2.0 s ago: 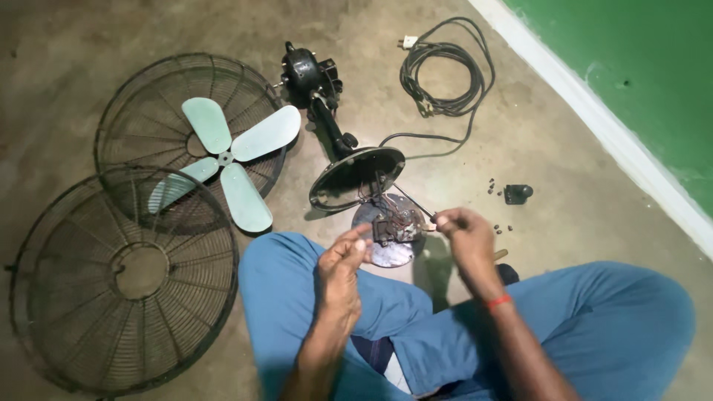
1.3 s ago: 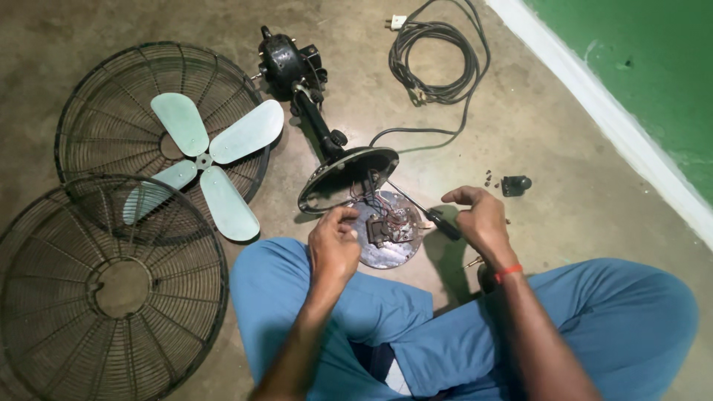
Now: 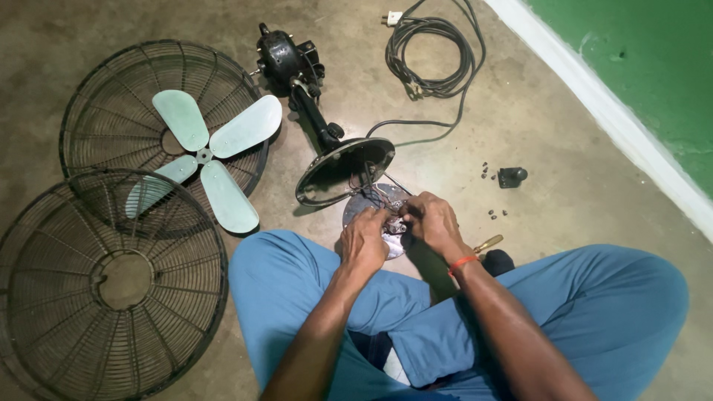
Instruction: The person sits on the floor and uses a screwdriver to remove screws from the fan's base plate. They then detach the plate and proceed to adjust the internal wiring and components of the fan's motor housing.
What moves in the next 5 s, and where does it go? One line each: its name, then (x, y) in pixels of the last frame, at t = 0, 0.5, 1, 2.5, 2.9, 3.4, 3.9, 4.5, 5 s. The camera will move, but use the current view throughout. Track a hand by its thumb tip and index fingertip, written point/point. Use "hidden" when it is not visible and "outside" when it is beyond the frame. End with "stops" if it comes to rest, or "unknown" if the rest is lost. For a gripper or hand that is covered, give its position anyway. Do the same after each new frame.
left hand: (380, 237)/(388, 214) (377, 233)/(386, 220) (373, 227)/(375, 214) (382, 219)/(387, 216) (372, 216)/(380, 206) (369, 206)/(371, 197) (370, 203)/(371, 201) (379, 210)/(378, 199) (381, 213)/(380, 208)
right hand: (415, 218)/(407, 210) (412, 216)/(400, 211) (413, 224)/(403, 207) (392, 224)/(398, 221) (395, 226)/(398, 221) (396, 230)/(396, 224) (394, 233)/(394, 225) (395, 236)/(392, 226) (423, 216)/(419, 211)

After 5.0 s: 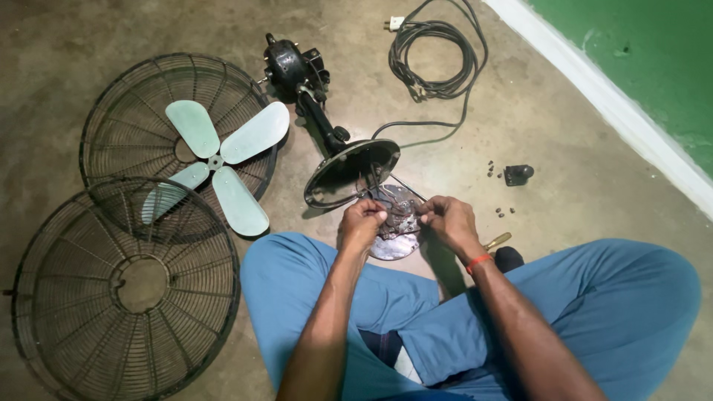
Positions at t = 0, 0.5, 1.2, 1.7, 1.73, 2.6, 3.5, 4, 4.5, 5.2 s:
right hand: (428, 217)/(424, 212) (419, 229)/(415, 222) (417, 228)/(403, 210) (427, 217)/(418, 207) (428, 216)/(419, 207) (422, 233)/(407, 225) (434, 231)/(415, 220) (425, 246)/(407, 229) (422, 246)/(402, 224) (418, 246)/(400, 225)

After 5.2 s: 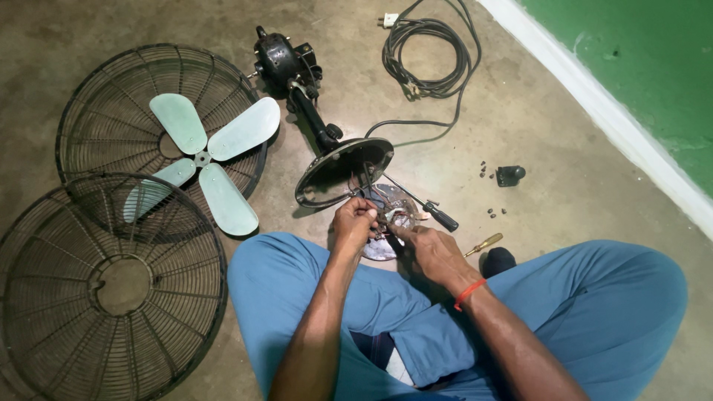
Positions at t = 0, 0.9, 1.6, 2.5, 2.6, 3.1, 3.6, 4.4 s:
right hand: (412, 247)/(394, 225) (418, 248)/(396, 218) (409, 250)/(392, 212) (408, 230)/(395, 213) (408, 230)/(397, 211) (406, 231)/(401, 222) (414, 236)/(402, 220) (419, 242)/(398, 223)

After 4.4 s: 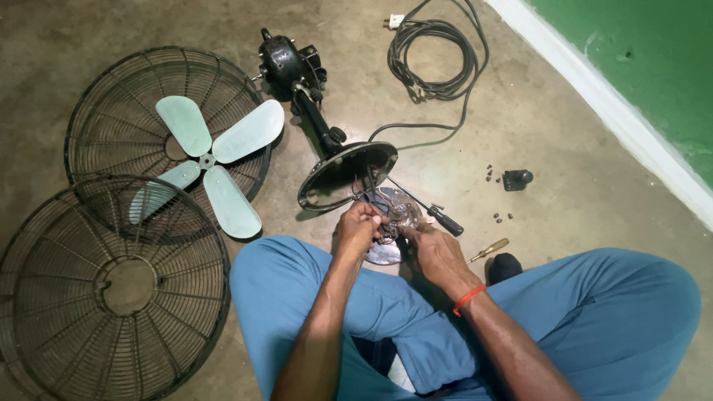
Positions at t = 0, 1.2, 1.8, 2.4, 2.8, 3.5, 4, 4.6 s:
right hand: (422, 245)/(401, 227) (416, 245)/(402, 231) (419, 250)/(406, 231) (420, 243)/(407, 214) (417, 244)/(406, 221) (422, 245)/(413, 229) (416, 233)/(415, 223) (418, 221)/(405, 224)

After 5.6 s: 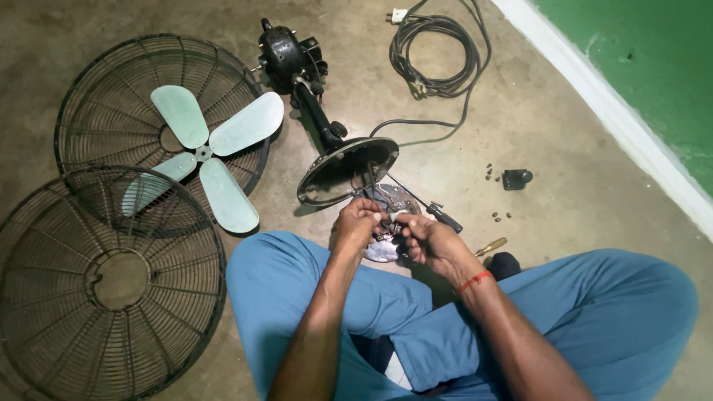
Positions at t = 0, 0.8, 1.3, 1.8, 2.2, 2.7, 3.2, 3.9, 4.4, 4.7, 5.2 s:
right hand: (413, 220)/(399, 219) (407, 230)/(395, 224) (409, 230)/(399, 226) (407, 230)/(397, 227) (404, 232)/(392, 223) (404, 230)/(392, 221) (406, 229)/(397, 217) stops

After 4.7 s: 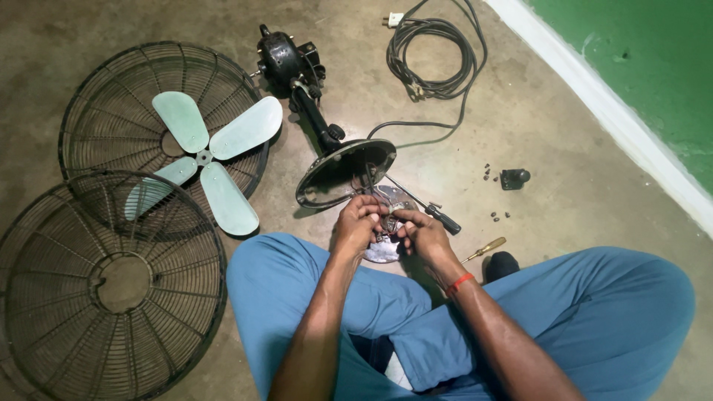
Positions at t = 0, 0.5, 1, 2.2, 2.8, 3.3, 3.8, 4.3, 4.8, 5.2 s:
right hand: (408, 224)/(396, 215) (405, 223)/(394, 219) (405, 227)/(395, 213) (417, 228)/(399, 214) (409, 232)/(396, 230) (406, 235)/(392, 229) (405, 235)/(391, 229) (419, 227)/(409, 225) (420, 228)/(414, 217) (421, 228)/(416, 217)

